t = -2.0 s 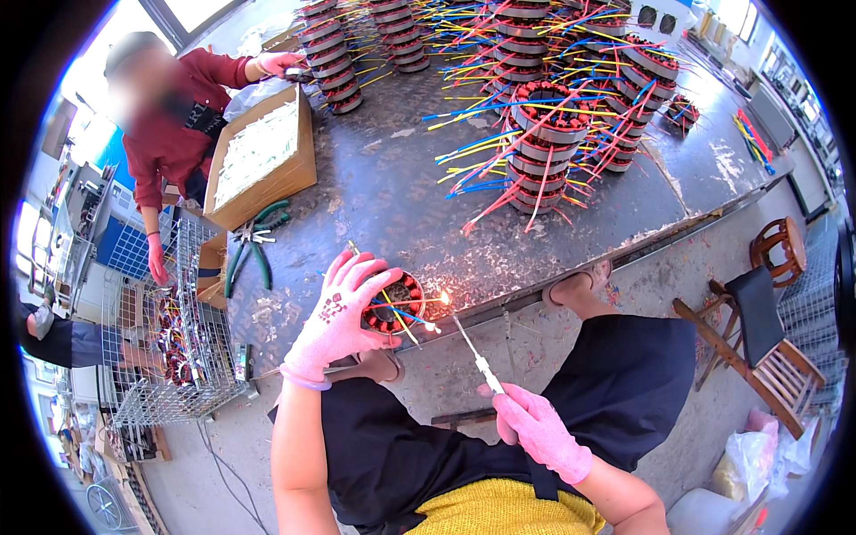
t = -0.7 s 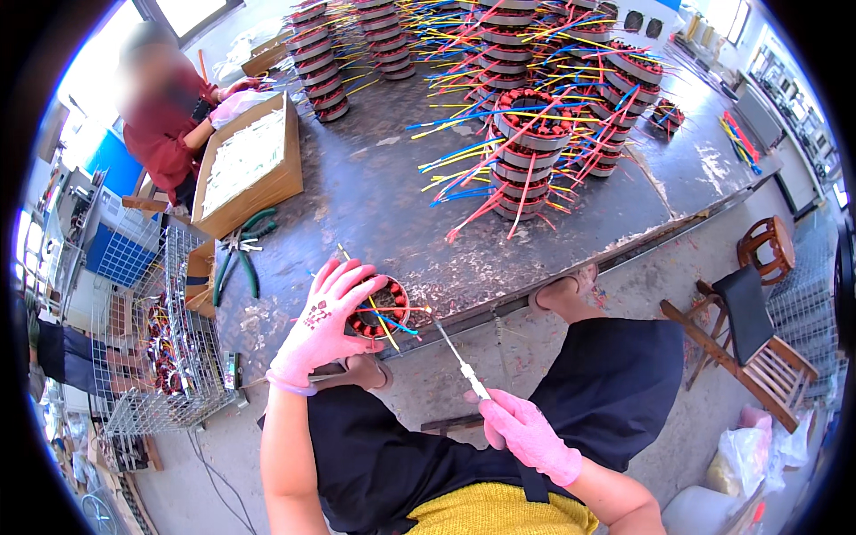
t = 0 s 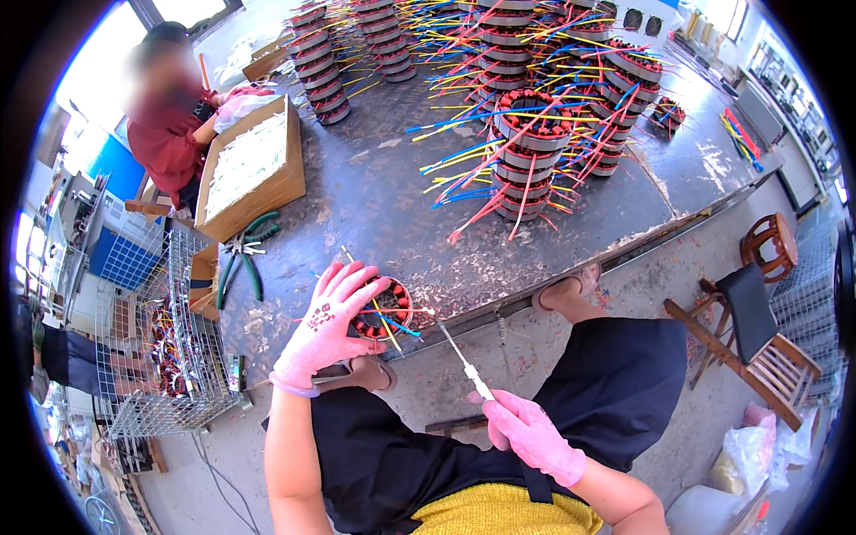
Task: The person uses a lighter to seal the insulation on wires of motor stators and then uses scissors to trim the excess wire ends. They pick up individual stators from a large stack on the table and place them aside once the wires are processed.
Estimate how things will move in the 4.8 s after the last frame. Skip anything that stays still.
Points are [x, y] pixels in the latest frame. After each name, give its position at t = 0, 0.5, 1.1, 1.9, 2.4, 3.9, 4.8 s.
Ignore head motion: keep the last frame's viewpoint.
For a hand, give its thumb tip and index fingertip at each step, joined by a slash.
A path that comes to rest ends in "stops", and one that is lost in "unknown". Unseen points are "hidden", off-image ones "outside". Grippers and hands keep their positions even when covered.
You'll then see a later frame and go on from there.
white-handled gas torch: [475, 377] [476, 378] [475, 378] [474, 376] [474, 377] [589, 373] [600, 364]
motor stator with colored wires: [380, 309] [380, 309] [379, 310] [379, 309] hidden [382, 330] [413, 378]
right hand: [490, 403]/[469, 400] [487, 403]/[469, 401] [487, 406]/[471, 401] [487, 403]/[468, 400] [485, 404]/[467, 400] [597, 399]/[571, 389] [608, 390]/[581, 380]

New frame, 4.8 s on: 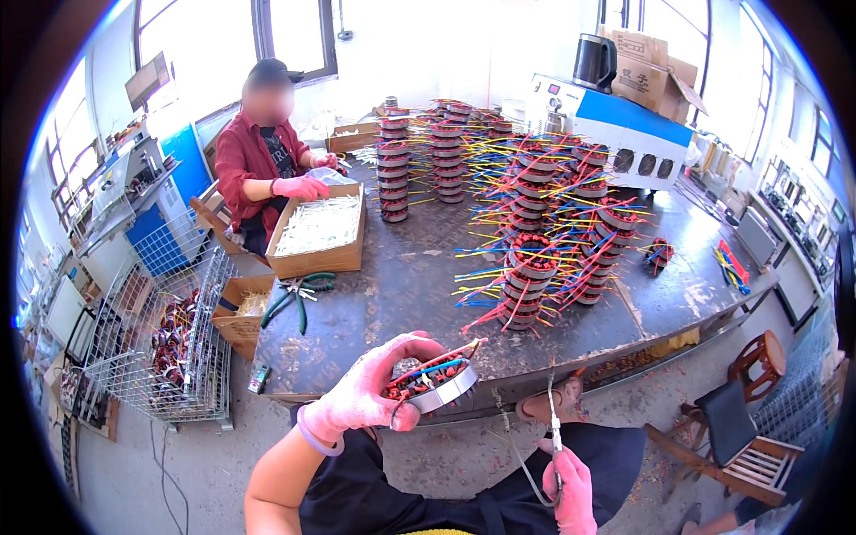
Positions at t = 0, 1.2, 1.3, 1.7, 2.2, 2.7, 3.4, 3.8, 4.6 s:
white-handled gas torch: [556, 433] [561, 431] [562, 431] [560, 428] [566, 419] [568, 418] [529, 428] [475, 423] [473, 427]
motor stator with colored wires: [431, 380] [433, 378] [434, 377] [391, 297] [401, 284] stops
motor stator with colored wires: [532, 255] [532, 255] [532, 255] [532, 255] [532, 255] [525, 254] [403, 330] [374, 352] [389, 360]
left hand: [421, 427]/[442, 350] [437, 432]/[436, 346] [437, 430]/[436, 344] [400, 323]/[383, 285] [410, 305]/[388, 269] [529, 277]/[522, 221] [407, 370]/[416, 301] [387, 381]/[382, 329] [417, 386]/[397, 328]
right hand: [560, 452]/[541, 447] [564, 449]/[545, 445] [565, 449]/[546, 445] [564, 446]/[545, 441] [568, 437]/[562, 459] [569, 437]/[557, 455] [530, 446]/[509, 441] [482, 445]/[463, 443] [478, 446]/[465, 448]

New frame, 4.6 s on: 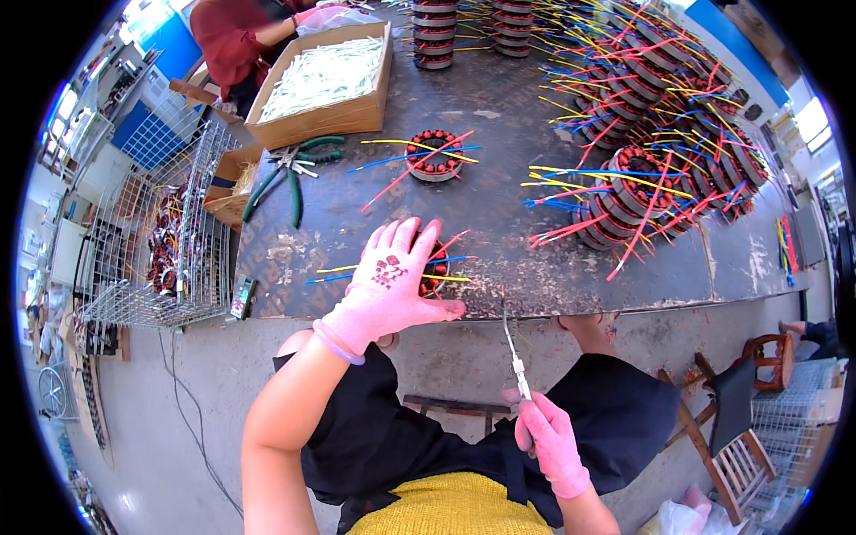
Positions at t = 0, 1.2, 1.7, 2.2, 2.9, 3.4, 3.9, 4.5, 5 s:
white-handled gas torch: [520, 374] [491, 392] stops
left hand: [454, 309]/[433, 223] [417, 306]/[433, 228] stops
right hand: [524, 405]/[505, 398] [497, 420]/[480, 411] stops

